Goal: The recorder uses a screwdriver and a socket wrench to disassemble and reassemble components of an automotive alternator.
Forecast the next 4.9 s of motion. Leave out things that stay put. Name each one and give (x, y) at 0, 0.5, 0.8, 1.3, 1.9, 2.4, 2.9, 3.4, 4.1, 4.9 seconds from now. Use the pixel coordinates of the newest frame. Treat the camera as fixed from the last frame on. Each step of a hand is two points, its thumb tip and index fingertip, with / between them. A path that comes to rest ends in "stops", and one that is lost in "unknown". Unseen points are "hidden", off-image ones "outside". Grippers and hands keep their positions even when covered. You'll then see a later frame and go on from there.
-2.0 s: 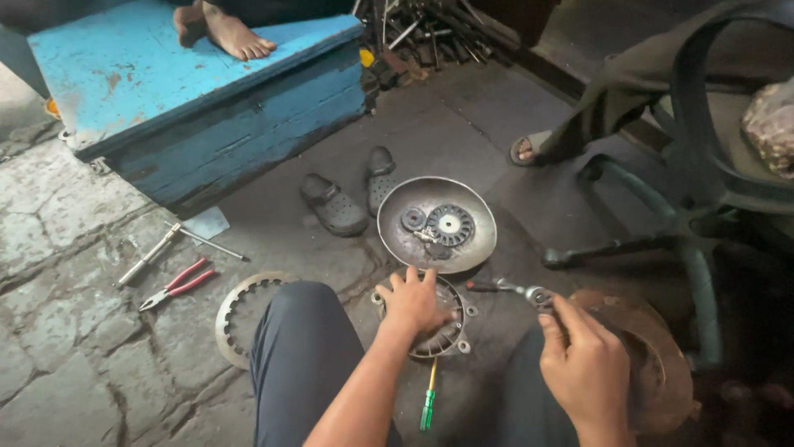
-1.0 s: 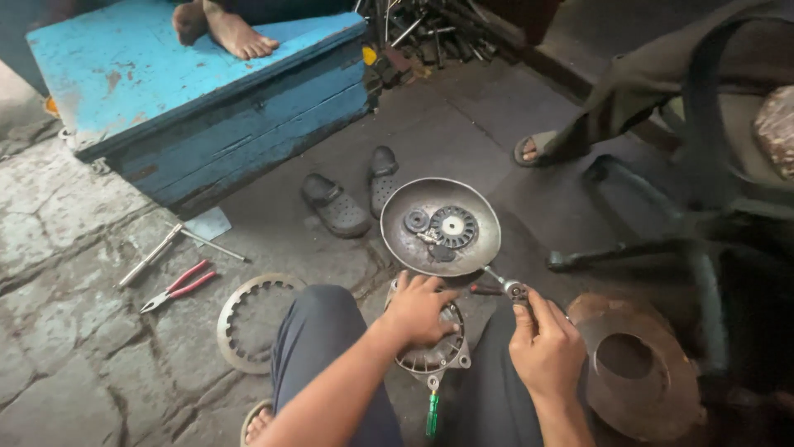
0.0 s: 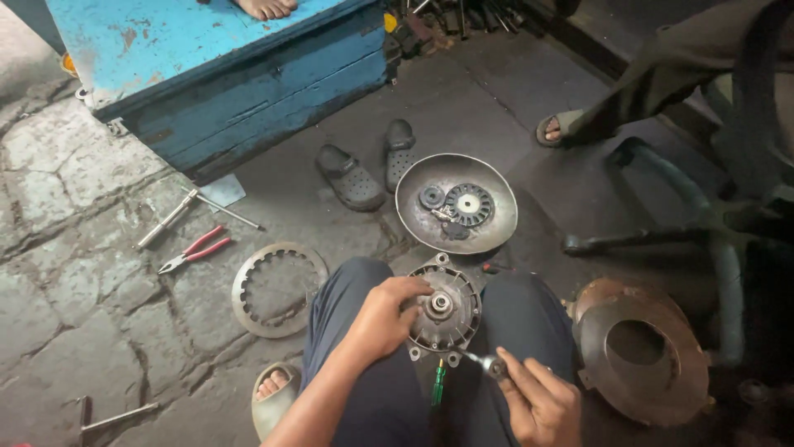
ratchet socket wrench: (499, 371) (487, 354) (477, 339) (457, 336) (453, 333) (450, 337) (448, 340) (451, 340) (481, 382) (490, 315)
left hand: (419, 311)/(429, 290) (424, 304)/(431, 286) (423, 301)/(430, 288) (424, 301)/(430, 289) (423, 324)/(430, 310) (422, 342)/(423, 339) (416, 348)/(424, 340) (432, 341)/(444, 328) (452, 336)/(458, 330) (445, 337)/(461, 326)
right hand: (504, 376)/(503, 349) (490, 360)/(486, 332) (477, 346)/(472, 320) (463, 343)/(450, 316) (473, 320)/(443, 310) (470, 322)/(432, 313) (464, 328)/(437, 316) (466, 355)/(450, 320) (488, 412)/(485, 381) (535, 300)/(528, 291)

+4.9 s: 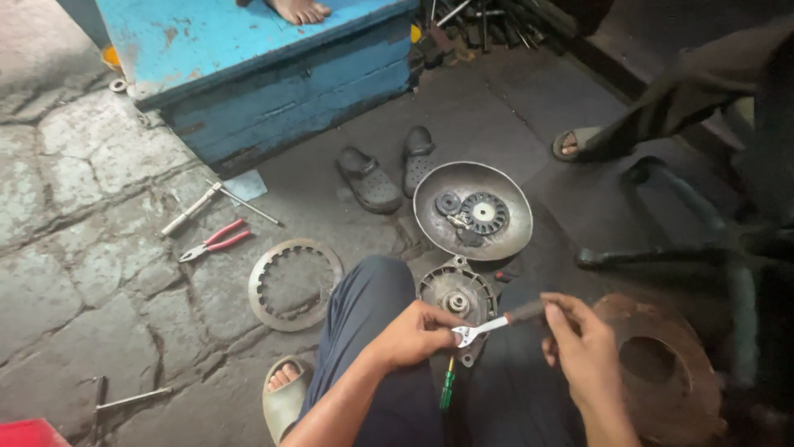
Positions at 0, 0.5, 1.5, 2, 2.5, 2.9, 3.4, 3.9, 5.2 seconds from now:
round metal alternator housing: (457, 307) (440, 300) (451, 299) (453, 302) (451, 299) (457, 297) (450, 296) stops
ratchet socket wrench: (502, 320) (449, 295) (465, 362) (440, 367) (493, 350) (492, 349) (497, 332) (494, 322) (457, 368)
left hand: (457, 339)/(472, 330) (448, 338)/(456, 337) (441, 328)/(454, 321) (454, 324)/(461, 323) (456, 318)/(464, 319) (457, 314)/(466, 314) (454, 316)/(463, 313) stops
right hand: (547, 308)/(540, 299) (439, 259)/(443, 237) unknown

